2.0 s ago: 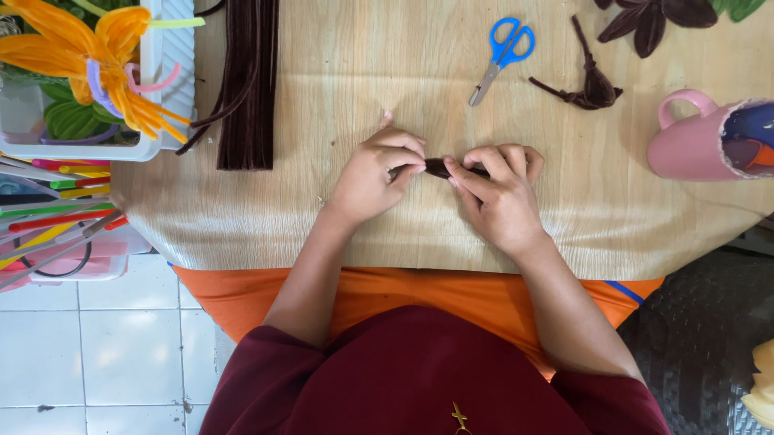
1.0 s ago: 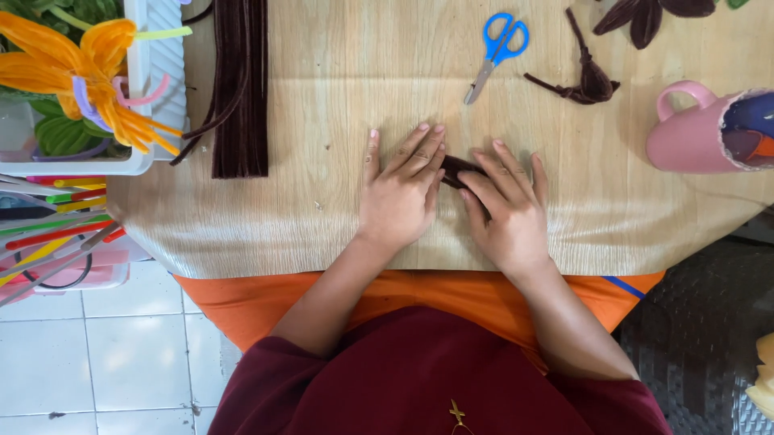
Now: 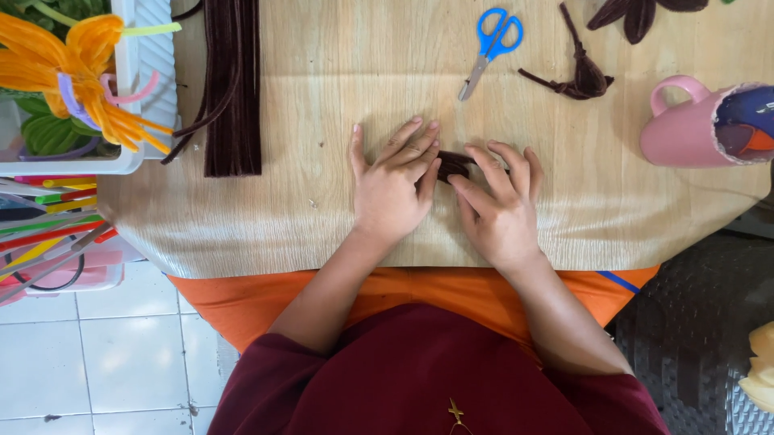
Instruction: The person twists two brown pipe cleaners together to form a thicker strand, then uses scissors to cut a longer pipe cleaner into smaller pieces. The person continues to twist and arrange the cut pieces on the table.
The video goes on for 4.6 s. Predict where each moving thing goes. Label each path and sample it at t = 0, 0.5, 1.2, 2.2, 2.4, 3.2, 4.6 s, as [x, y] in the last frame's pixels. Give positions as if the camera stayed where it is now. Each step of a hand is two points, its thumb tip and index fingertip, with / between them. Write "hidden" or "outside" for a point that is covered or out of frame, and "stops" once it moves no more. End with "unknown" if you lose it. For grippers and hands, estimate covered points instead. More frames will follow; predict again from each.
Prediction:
brown pipe cleaner petal: [452, 167] [451, 167] [454, 167] [460, 172] [457, 172] [436, 167] [459, 185]
left hand: [439, 159]/[441, 147] [442, 161]/[441, 149] [439, 159]/[442, 149] [452, 177]/[457, 164] [451, 175]/[457, 164] [413, 161]/[414, 166] [442, 188]/[439, 204]
right hand: [462, 183]/[455, 183] [465, 182]/[457, 173] [466, 178]/[471, 170] [463, 180]/[464, 163] [464, 175]/[463, 174] [464, 173]/[464, 178] [459, 169]/[474, 167]

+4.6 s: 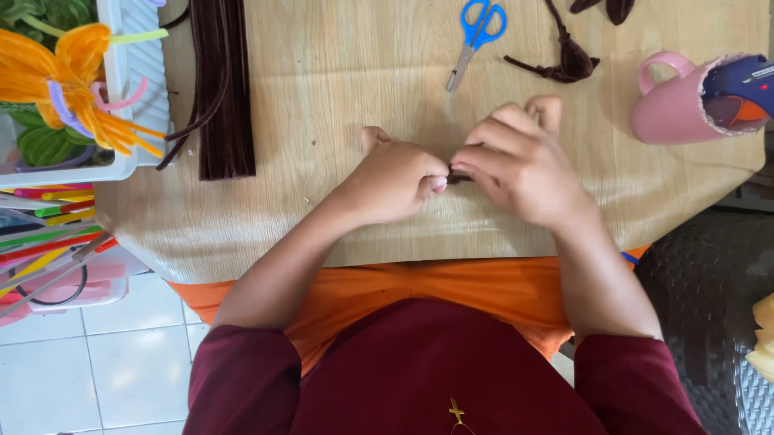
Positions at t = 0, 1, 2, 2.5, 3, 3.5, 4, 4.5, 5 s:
brown pipe cleaner petal: [453, 176] [450, 128] [454, 117] [440, 133] [472, 126] [448, 109] [471, 138] [469, 141] [470, 134]
left hand: [437, 182]/[436, 197] [445, 125]/[454, 149] [427, 129]/[440, 126] [448, 140]/[455, 142] [455, 126]/[430, 87] [451, 133]/[467, 147] [463, 150]/[461, 177] [458, 157]/[450, 179] [455, 149]/[457, 173]
right hand: [452, 160]/[466, 157] [448, 141]/[458, 142] [454, 126]/[449, 136] [451, 136]/[454, 131] [473, 140]/[489, 138] [499, 162]/[482, 98] [472, 126]/[461, 122] [478, 131]/[477, 121] [486, 119]/[472, 113]

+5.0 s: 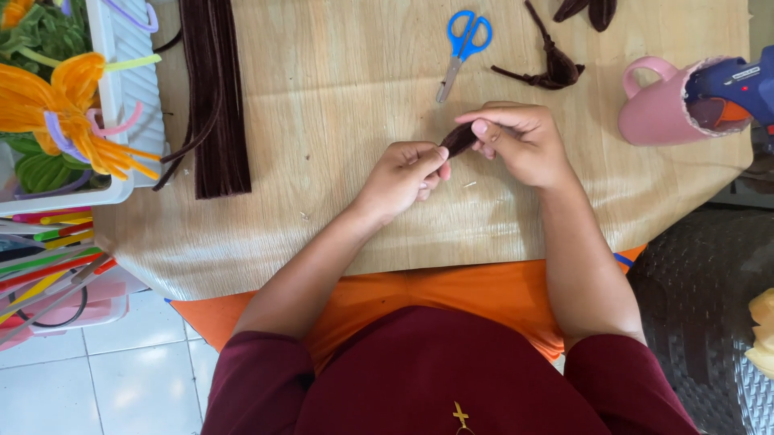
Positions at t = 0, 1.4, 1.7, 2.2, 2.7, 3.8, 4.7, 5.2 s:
brown pipe cleaner petal: [458, 139] [534, 59] stops
brown pipe cleaner: [216, 108] hidden hidden hidden hidden [407, 145] [432, 242] [431, 231]
left hand: [444, 154]/[447, 178] [247, 105]/[239, 90] [230, 122]/[218, 100] [211, 110]/[197, 101] [219, 112]/[194, 109] [416, 154]/[417, 148] [441, 141]/[463, 132] [430, 139]/[451, 147]
right hand: [472, 124]/[459, 119] [512, 112]/[512, 132] [511, 111]/[511, 131] [513, 112]/[510, 127] [511, 115]/[507, 127] [444, 166]/[452, 162] [442, 151]/[441, 160] [440, 154]/[452, 138]

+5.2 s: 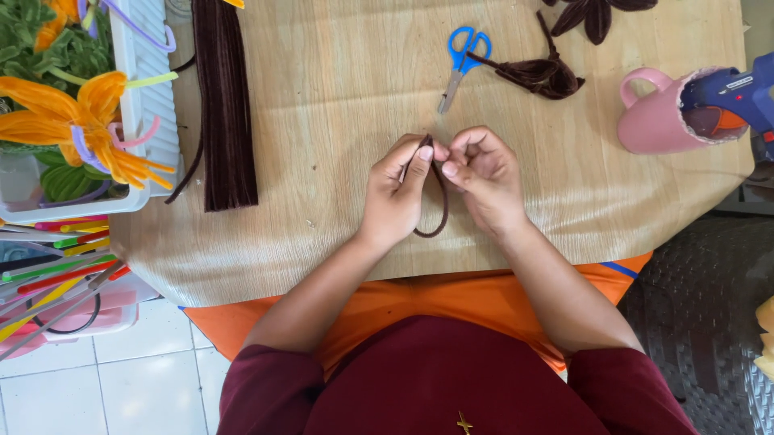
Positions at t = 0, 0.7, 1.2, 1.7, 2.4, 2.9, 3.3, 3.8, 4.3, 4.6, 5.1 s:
blue-handled scissors: [460, 70] [460, 70] [460, 70] [460, 70] [468, 121] [483, 188] [457, 232] [462, 232] [446, 207] [462, 190] [475, 167]
brown pipe cleaner: [428, 234] [468, 166] [471, 188] [425, 168] [410, 155] [394, 148] [405, 172] [424, 174] [402, 157] [418, 164] [420, 165]
left hand: [429, 147]/[449, 155] [455, 173]/[451, 202] [474, 199]/[480, 230] [433, 146]/[457, 157] [413, 130]/[427, 129] [395, 124]/[409, 122] [404, 145]/[422, 140] [426, 153]/[439, 146] [400, 130]/[408, 124] [418, 149]/[426, 153] [418, 147]/[420, 176]
right hand: [439, 161]/[450, 146] [506, 125]/[503, 131] [501, 132]/[508, 142] [509, 92]/[491, 50] [490, 139]/[493, 127] [478, 218]/[501, 187] [454, 284]/[451, 225] [467, 303]/[452, 232] [448, 244]/[458, 236] [481, 236]/[460, 223] [502, 186]/[449, 200]

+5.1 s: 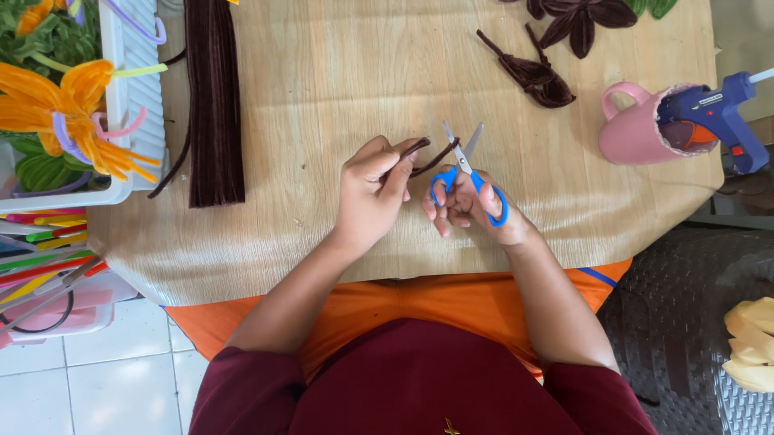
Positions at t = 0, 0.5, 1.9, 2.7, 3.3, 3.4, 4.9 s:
blue-handled scissors: [466, 170] [443, 190] [482, 142] [472, 129] stops
brown pipe cleaner: [412, 167] [403, 159] [404, 157] [427, 162] [428, 171] [432, 169] [454, 161]
short brown pipe cleaner piece: hidden hidden [440, 168] [448, 196] [452, 205] [444, 209] [449, 215]
left hand: [411, 148]/[413, 178] [423, 142]/[426, 162] [425, 146]/[431, 155] [437, 169]/[433, 193] [441, 174]/[442, 192] [442, 176]/[449, 184] [437, 172]/[439, 193]
right hand: [492, 189]/[439, 203] [447, 230]/[450, 229] [484, 171]/[491, 157] [453, 158]/[455, 154] [446, 150]/[448, 146] [453, 148]/[453, 149] [460, 137]/[462, 139]

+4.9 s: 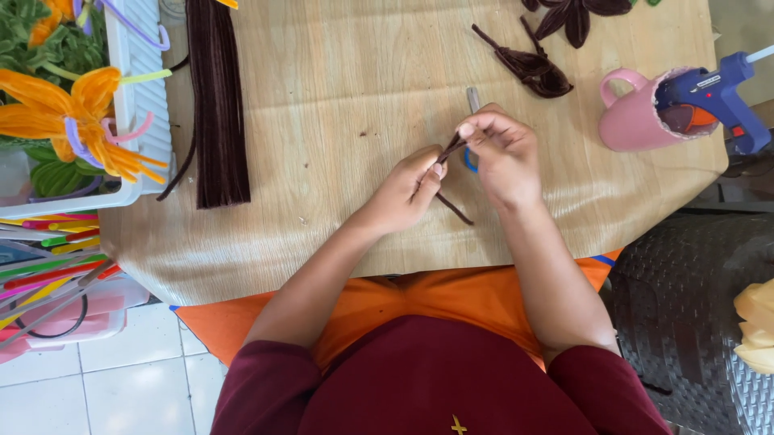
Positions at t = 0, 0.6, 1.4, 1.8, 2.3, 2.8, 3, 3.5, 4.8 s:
blue-handled scissors: [474, 111] [474, 111] [474, 111] [474, 111] [474, 111] [474, 111] [468, 121] [467, 124] [477, 128]
brown pipe cleaner: [451, 147] [418, 123] stops
short brown pipe cleaner piece: [450, 205] [408, 148] [432, 150] [437, 165] [454, 161] [461, 150] [456, 138] [456, 138] hidden
left hand: [437, 164]/[440, 184] [407, 139]/[423, 152] [426, 148]/[435, 167] [428, 152]/[445, 180] [448, 169]/[427, 199] [407, 141]/[414, 162] [273, 97]/[269, 100] [229, 115]/[226, 100] [433, 168]/[434, 176]
right hand: [459, 128]/[460, 131] [424, 181]/[420, 140] [429, 130]/[421, 124] [435, 137]/[422, 140] [456, 153]/[463, 154] [479, 132]/[486, 135] [469, 131]/[475, 105] [474, 127]/[474, 117] [447, 137]/[437, 134]

